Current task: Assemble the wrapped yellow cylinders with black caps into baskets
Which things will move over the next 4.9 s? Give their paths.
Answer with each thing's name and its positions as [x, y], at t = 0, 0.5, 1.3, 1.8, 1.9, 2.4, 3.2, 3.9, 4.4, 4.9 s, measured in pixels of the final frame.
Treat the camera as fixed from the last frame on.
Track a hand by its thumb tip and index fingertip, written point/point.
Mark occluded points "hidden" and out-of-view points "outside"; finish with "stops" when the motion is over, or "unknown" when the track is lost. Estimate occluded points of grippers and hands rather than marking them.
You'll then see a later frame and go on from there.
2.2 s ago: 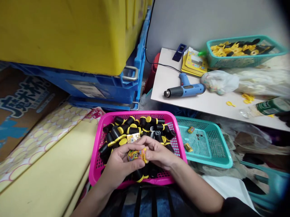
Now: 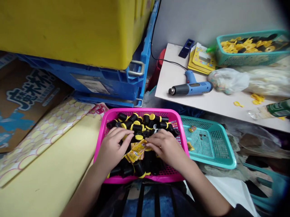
black cylinder with yellow cap: hidden hidden hidden hidden hidden hidden hidden [146, 129] [142, 135] [139, 140]
yellow printed wrapper sleeve: [144, 145] [144, 138] [135, 120] [129, 120] [128, 121] [132, 125] [120, 125] [133, 133] [132, 136] [132, 141]
left hand: [130, 135]/[133, 136] [139, 140]/[135, 130] [135, 125]/[127, 115] [133, 125]/[126, 115] [130, 124]/[122, 114] [129, 126]/[122, 116] [116, 125]/[117, 124] [131, 131]/[132, 128] [143, 139]/[139, 129] [142, 146]/[139, 134]
right hand: [146, 146]/[143, 144] [156, 140]/[148, 137] [136, 120]/[140, 121] [134, 118]/[140, 114] [135, 115]/[139, 112] [131, 127]/[131, 115] [137, 133]/[135, 126] [149, 135]/[148, 124] [146, 132]/[138, 129] [144, 140]/[139, 135]

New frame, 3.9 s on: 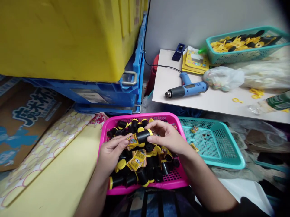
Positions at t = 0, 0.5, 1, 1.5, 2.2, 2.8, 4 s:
black cylinder with yellow cap: [143, 136] [140, 142] [137, 148] [159, 130] [168, 129] stops
yellow printed wrapper sleeve: [132, 140] [130, 144] [131, 149] [154, 129] hidden hidden hidden
yellow printed wrapper sleeve: hidden hidden hidden hidden [141, 154] [140, 150] [124, 128]
left hand: [129, 139]/[130, 136] [141, 146]/[137, 136] [141, 153]/[137, 141] [127, 140]/[125, 128] [131, 147]/[134, 145] [136, 146]/[129, 138] [122, 128]/[116, 120]
right hand: [146, 141]/[146, 131] [143, 139]/[136, 136] [142, 147]/[138, 142] [157, 137]/[156, 126] [142, 154]/[140, 145] [150, 143]/[144, 143] [129, 121]/[128, 113]

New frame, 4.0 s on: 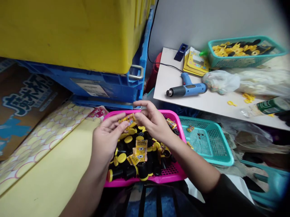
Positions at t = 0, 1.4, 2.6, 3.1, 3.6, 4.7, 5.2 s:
yellow printed wrapper sleeve: [128, 121] [128, 135] [138, 142] [140, 132] [138, 139] [163, 129] hidden
black cylinder with yellow cap: hidden [136, 133] [144, 132] [146, 130] [143, 137] [165, 129] [165, 131]
left hand: [127, 121]/[121, 114] [137, 136]/[132, 128] [136, 142]/[139, 135] [137, 141]/[137, 139] [148, 143]/[144, 132] [130, 134]/[128, 126] [134, 138]/[134, 136]
right hand: [135, 115]/[133, 107] [139, 129]/[133, 127] [147, 141]/[145, 124] [145, 135]/[147, 122] [149, 129]/[139, 130] [165, 133]/[162, 127] [153, 143]/[147, 141]

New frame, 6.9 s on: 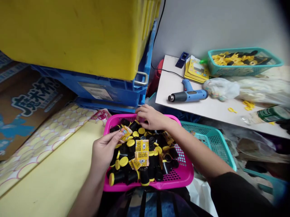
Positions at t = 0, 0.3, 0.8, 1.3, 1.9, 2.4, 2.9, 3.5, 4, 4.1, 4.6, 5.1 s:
yellow printed wrapper sleeve: [126, 133] [123, 132] [132, 135] [137, 140] [142, 138] [141, 142] [169, 149] hidden hidden hidden hidden hidden
black cylinder with yellow cap: hidden hidden [147, 129] [150, 137] [147, 138] [148, 141] [168, 149] [174, 149] [178, 148] stops
yellow printed wrapper sleeve: hidden hidden hidden hidden hidden hidden [144, 146] [144, 149] [139, 147] [139, 149] [139, 146] [126, 135]
left hand: [123, 131]/[122, 130] [120, 132]/[120, 131] [131, 134]/[130, 132] [136, 137]/[136, 133] [146, 141]/[142, 130] [149, 146]/[145, 135] [138, 141]/[134, 130] [140, 151]/[141, 146] [146, 146]/[140, 131] [147, 150]/[141, 131] [145, 154]/[140, 132] [122, 137]/[121, 133]
right hand: [140, 121]/[135, 121] [140, 122]/[133, 121] [150, 138]/[145, 126] [153, 142]/[145, 133] [150, 148]/[144, 132] [152, 137]/[139, 134] [170, 150]/[164, 141] [152, 148]/[147, 148] [143, 144]/[140, 142] [139, 144]/[139, 145] [139, 147]/[140, 136] [144, 130]/[134, 131]

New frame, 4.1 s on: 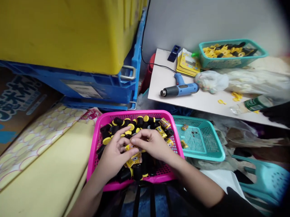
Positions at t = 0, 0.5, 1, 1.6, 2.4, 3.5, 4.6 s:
yellow printed wrapper sleeve: [130, 146] [131, 143] [117, 134] [118, 136] [126, 139] [129, 141] [140, 147]
black cylinder with yellow cap: hidden hidden hidden [131, 130] [130, 136] [132, 137] [144, 146]
left hand: [139, 147]/[132, 129] [136, 151]/[131, 130] [112, 136]/[111, 132] [113, 136]/[115, 134] [125, 137]/[125, 131] [131, 134]/[130, 135] [152, 153]/[147, 137]
right hand: [130, 142]/[131, 143] [129, 145]/[131, 134] [136, 127]/[126, 128] [137, 130]/[135, 120] [135, 127]/[127, 126] [136, 126]/[124, 122] [154, 128]/[143, 123]

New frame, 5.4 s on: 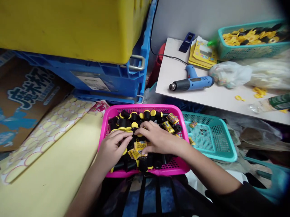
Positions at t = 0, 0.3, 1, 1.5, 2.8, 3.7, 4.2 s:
yellow printed wrapper sleeve: [140, 146] [140, 146] [140, 136] [139, 130] [114, 125] [128, 131] [130, 134]
black cylinder with yellow cap: hidden hidden hidden hidden [122, 116] [137, 127] [138, 134]
left hand: [131, 137]/[135, 136] [130, 137]/[134, 135] [138, 135]/[132, 127] [138, 132]/[131, 116] [112, 124]/[112, 122] [127, 129]/[127, 124] [138, 138]/[134, 129]
right hand: [142, 152]/[136, 136] [141, 142]/[141, 139] [152, 137]/[145, 130] [142, 129]/[146, 133] [125, 116]/[125, 111] [137, 134]/[134, 123] [140, 138]/[130, 129]

